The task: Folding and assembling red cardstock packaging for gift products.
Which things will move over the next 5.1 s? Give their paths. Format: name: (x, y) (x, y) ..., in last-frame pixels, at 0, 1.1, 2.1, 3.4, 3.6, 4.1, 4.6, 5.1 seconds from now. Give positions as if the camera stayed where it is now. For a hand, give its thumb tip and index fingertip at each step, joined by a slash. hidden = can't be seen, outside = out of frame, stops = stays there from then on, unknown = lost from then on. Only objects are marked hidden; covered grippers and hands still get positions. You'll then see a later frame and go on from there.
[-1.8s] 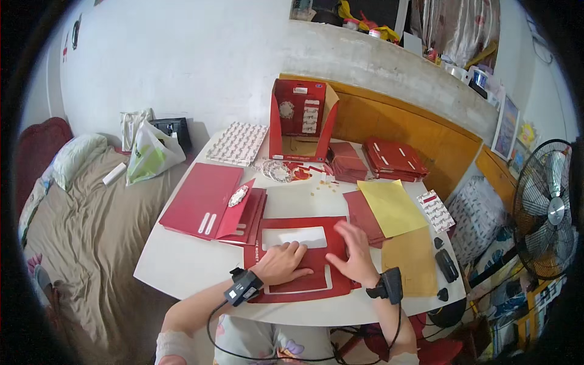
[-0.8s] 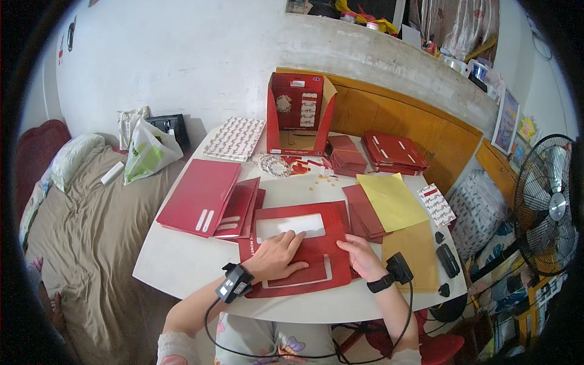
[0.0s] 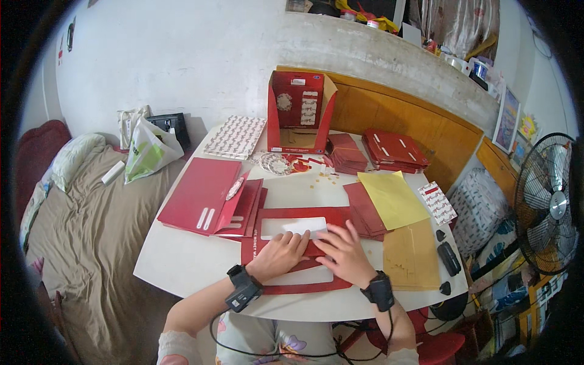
red cardstock packaging sleeve with windows: (298, 250) (305, 248) (305, 256) (305, 254) (305, 254) (306, 262) stops
left hand: (305, 258)/(305, 231) (289, 250)/(294, 227) (292, 259)/(299, 245) (294, 265)/(301, 245) (296, 265)/(301, 245) (299, 266)/(306, 249) (291, 259)/(299, 252) (298, 260)/(301, 251)
right hand: (321, 257)/(318, 237) (321, 252)/(316, 234) (320, 259)/(307, 239) (320, 266)/(318, 245) (320, 265)/(318, 245) (320, 254)/(317, 248) (321, 255)/(319, 251) (321, 252)/(322, 250)

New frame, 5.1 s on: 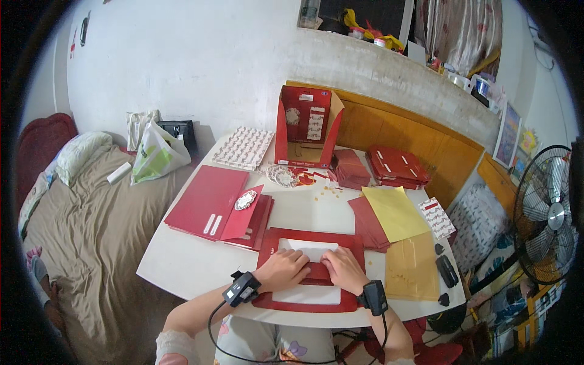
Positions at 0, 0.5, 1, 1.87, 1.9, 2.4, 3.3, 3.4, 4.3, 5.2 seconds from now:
left hand: (301, 268)/(304, 260) (299, 276)/(310, 257) (300, 275)/(306, 262) (300, 277)/(306, 264) (300, 277)/(307, 264) (302, 279)/(313, 260) (303, 276)/(308, 267) (304, 276)/(307, 267) (294, 274)/(297, 266) (295, 248)/(295, 229)
right hand: (323, 262)/(325, 259) (316, 276)/(317, 259) (320, 277)/(312, 256) (315, 277)/(313, 260) (315, 277)/(314, 260) (313, 275)/(318, 267) (313, 277)/(318, 268) (313, 277)/(317, 268) (312, 277)/(317, 270) (352, 243)/(350, 245)

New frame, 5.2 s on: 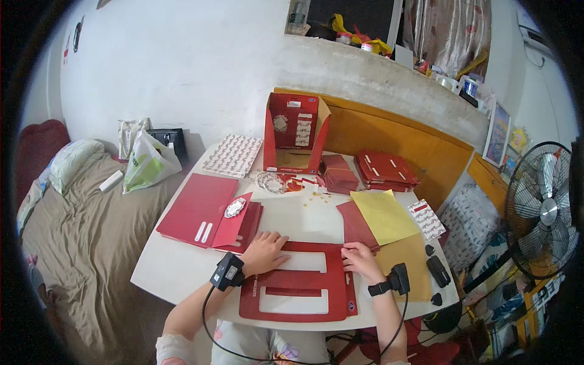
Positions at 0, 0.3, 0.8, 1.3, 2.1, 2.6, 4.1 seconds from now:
red cardstock packaging sleeve with windows: (297, 281) (304, 281) (309, 290) (312, 276) (308, 293) (310, 295) (313, 285)
left hand: (286, 254)/(286, 235) (307, 251)/(306, 240) (329, 255)/(330, 243) (316, 241)/(318, 229) (321, 255)/(324, 243) (324, 258)/(328, 246) (316, 254)/(316, 242)
right hand: (343, 248)/(341, 250) (344, 249)/(340, 247) (340, 253)/(330, 249) (366, 238)/(361, 237) (337, 254)/(329, 254) (338, 254)/(332, 250) (359, 239)/(362, 235)

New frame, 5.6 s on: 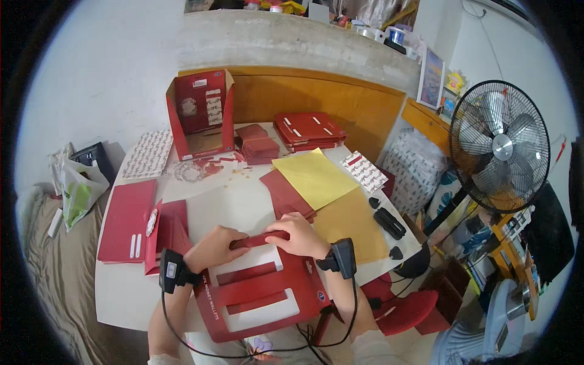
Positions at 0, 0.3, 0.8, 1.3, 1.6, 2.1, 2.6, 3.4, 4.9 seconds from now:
red cardstock packaging sleeve with windows: (261, 286) (258, 288) (261, 285) (260, 268) (266, 257) (265, 255) (261, 258) (257, 268) (261, 280)
left hand: (247, 252)/(248, 242) (248, 253)/(249, 242) (247, 253)/(243, 246) (204, 234)/(200, 232) (207, 236)/(204, 237) (209, 233)/(204, 239) (211, 227)/(216, 229) (219, 236)/(234, 230) (224, 240)/(224, 241)
right hand: (267, 241)/(268, 232) (267, 238)/(267, 236) (271, 233)/(273, 233) (282, 219)/(283, 222) (295, 210)/(295, 211) (296, 208)/(296, 210) (293, 209)/(292, 210) (249, 229)/(246, 219) (231, 238)/(233, 237)

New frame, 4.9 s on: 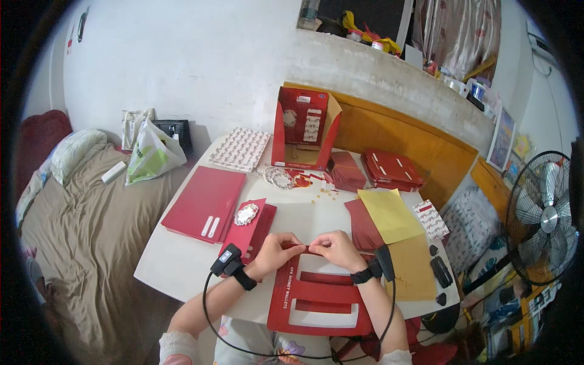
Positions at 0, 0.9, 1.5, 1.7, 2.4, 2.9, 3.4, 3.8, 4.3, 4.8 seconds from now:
red cardstock packaging sleeve with windows: (323, 292) (319, 302) (315, 297) (314, 294) (317, 291) (313, 286) (317, 284) (320, 228) (311, 221) (318, 245)
left hand: (303, 248)/(302, 249) (306, 252)/(305, 253) (302, 247)/(300, 249) (302, 246)/(300, 247) (299, 240)/(298, 243) (293, 231)/(295, 235) (291, 225)/(299, 233) (269, 237)/(303, 221) (280, 240)/(295, 234) (320, 284)/(335, 247)
right hand: (310, 248)/(310, 247) (309, 255)/(310, 252) (320, 257)/(323, 257) (336, 257)/(337, 257) (351, 255)/(350, 256) (356, 253)/(355, 254) (361, 251)/(360, 252) (368, 233)/(365, 235) (353, 238)/(355, 225) (359, 245)/(360, 228)

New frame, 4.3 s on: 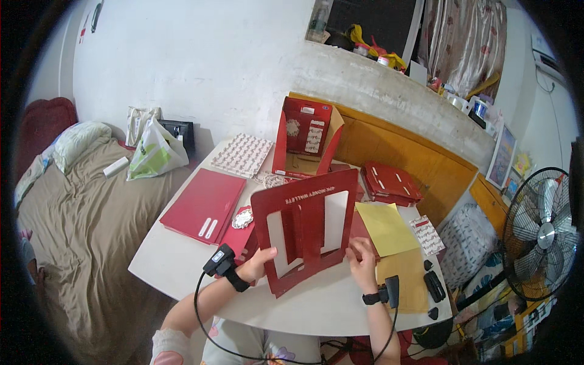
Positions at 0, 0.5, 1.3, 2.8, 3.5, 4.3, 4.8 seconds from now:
red cardstock packaging sleeve with windows: (307, 230) (313, 253) (319, 239) (320, 234) (316, 233) (317, 236) (318, 237)
left hand: (275, 246)/(290, 241) (312, 292)/(328, 256) (302, 271)/(311, 239) (336, 264)/(343, 248) (333, 262)/(339, 251) (318, 265)/(329, 245) (319, 265)/(329, 252)
right hand: (347, 249)/(350, 237) (353, 256)/(354, 239) (364, 265)/(360, 254) (343, 264)/(354, 261) (344, 261)/(347, 256) (347, 263)/(348, 260) (348, 264)/(348, 262)

